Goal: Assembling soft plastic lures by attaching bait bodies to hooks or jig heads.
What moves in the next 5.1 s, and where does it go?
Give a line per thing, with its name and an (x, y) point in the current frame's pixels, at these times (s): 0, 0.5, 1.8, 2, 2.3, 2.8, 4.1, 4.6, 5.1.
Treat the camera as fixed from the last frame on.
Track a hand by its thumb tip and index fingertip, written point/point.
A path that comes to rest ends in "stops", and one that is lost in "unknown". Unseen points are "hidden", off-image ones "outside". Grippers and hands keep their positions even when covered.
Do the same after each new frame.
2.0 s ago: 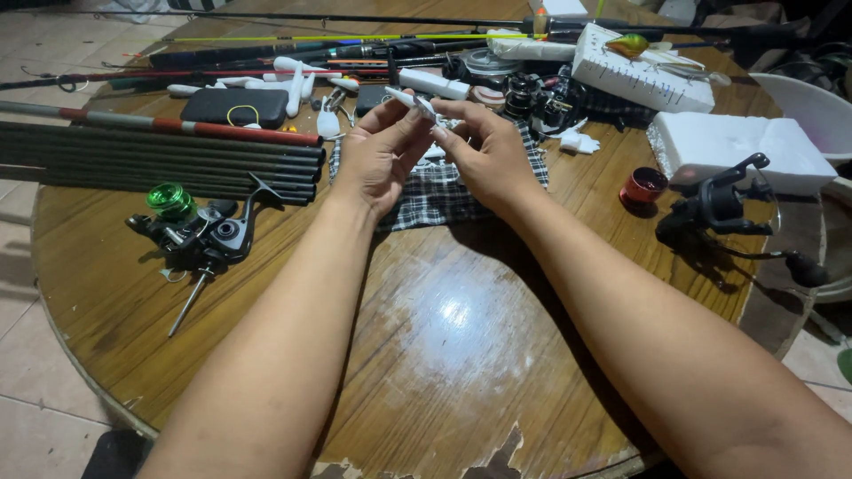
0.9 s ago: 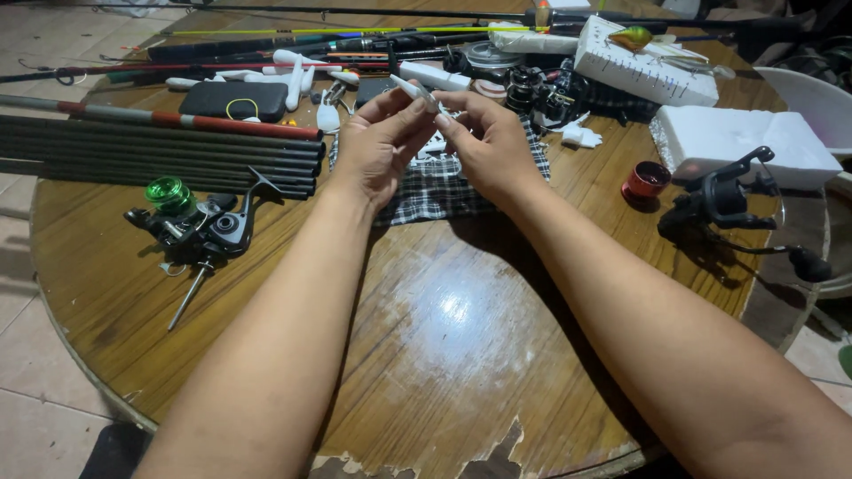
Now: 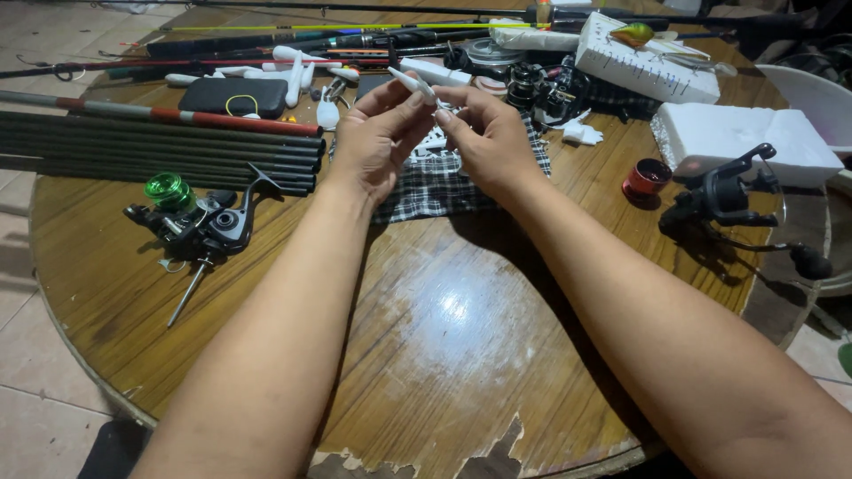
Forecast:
small green-handled knife: (450, 110) (449, 109) (449, 108) (449, 108) (450, 110) (450, 108) (467, 98) (458, 100) (455, 107)
left hand: (415, 97)/(416, 79) (416, 97)/(417, 77) (418, 96)/(417, 81) (414, 96)/(413, 77) (416, 96)/(417, 78) (416, 97)/(417, 77) (396, 85)/(398, 75) (394, 91)/(398, 66) (406, 93)/(408, 72)
right hand: (442, 118)/(431, 95) (439, 117)/(431, 96) (439, 114)/(432, 96) (439, 115)/(431, 92) (439, 117)/(430, 95) (440, 115)/(431, 92) (474, 87)/(448, 90) (466, 89)/(441, 99) (464, 95)/(432, 95)

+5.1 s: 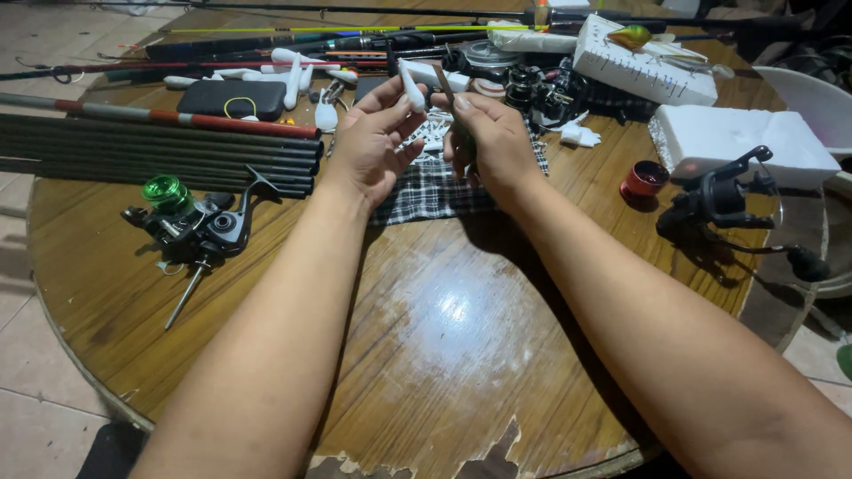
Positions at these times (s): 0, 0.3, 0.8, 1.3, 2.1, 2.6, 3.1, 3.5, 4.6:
white tapered foam lure body: (413, 89) (413, 90) (427, 90) (423, 91) (422, 86) (427, 94) (428, 100) (430, 102) (445, 112)
small green-handled knife: (455, 112) (458, 110) (480, 101) (479, 101) (452, 109) (455, 114) (459, 114) (459, 114) (494, 101)
left hand: (407, 98)/(409, 77) (412, 99)/(407, 69) (418, 97)/(422, 86) (417, 100)/(423, 89) (408, 93)/(417, 78) (409, 101)/(424, 83) (410, 102)/(425, 89) (411, 100)/(425, 91) (418, 108)/(433, 100)
right hand: (464, 101)/(432, 100) (465, 97)/(434, 103) (452, 103)/(445, 110) (478, 82)/(462, 90) (445, 112)/(444, 111) (445, 116)/(444, 113) (451, 118)/(448, 115) (452, 115)/(450, 113) (463, 107)/(461, 105)

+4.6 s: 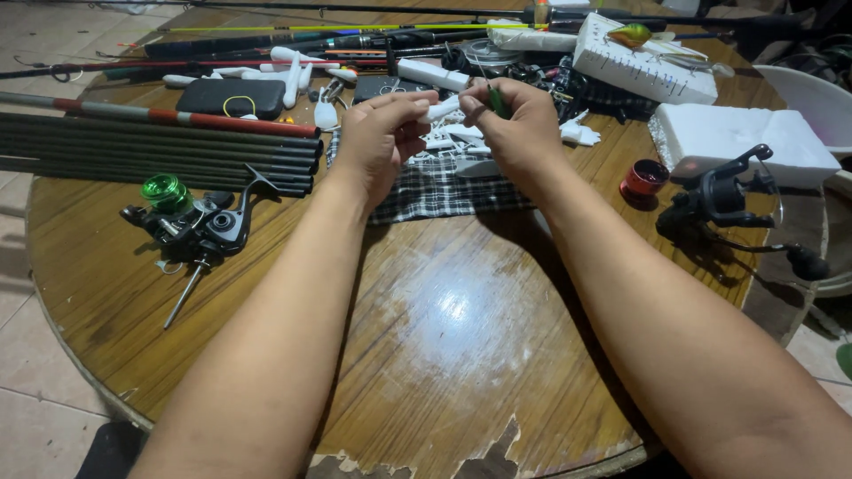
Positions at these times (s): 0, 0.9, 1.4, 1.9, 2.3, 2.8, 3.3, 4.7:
white tapered foam lure body: (445, 108) (433, 91) (443, 98) (446, 107) (436, 97) (433, 90) (433, 89) (416, 92)
small green-handled knife: (494, 97) (488, 96) (485, 97) (486, 95) (470, 86) (459, 110) (457, 110) (502, 85)
left hand: (417, 104)/(433, 95) (411, 91)/(416, 71) (427, 108)/(430, 78) (429, 107)/(437, 102) (414, 106)/(420, 102) (410, 102)/(424, 93) (412, 103)/(423, 92) (397, 105)/(405, 89)
right hand: (463, 103)/(460, 100) (453, 105)/(459, 107) (452, 105)/(458, 108) (457, 107)/(462, 99) (471, 92)/(473, 83) (456, 115)/(457, 114) (449, 119)/(452, 115) (505, 81)/(498, 94)

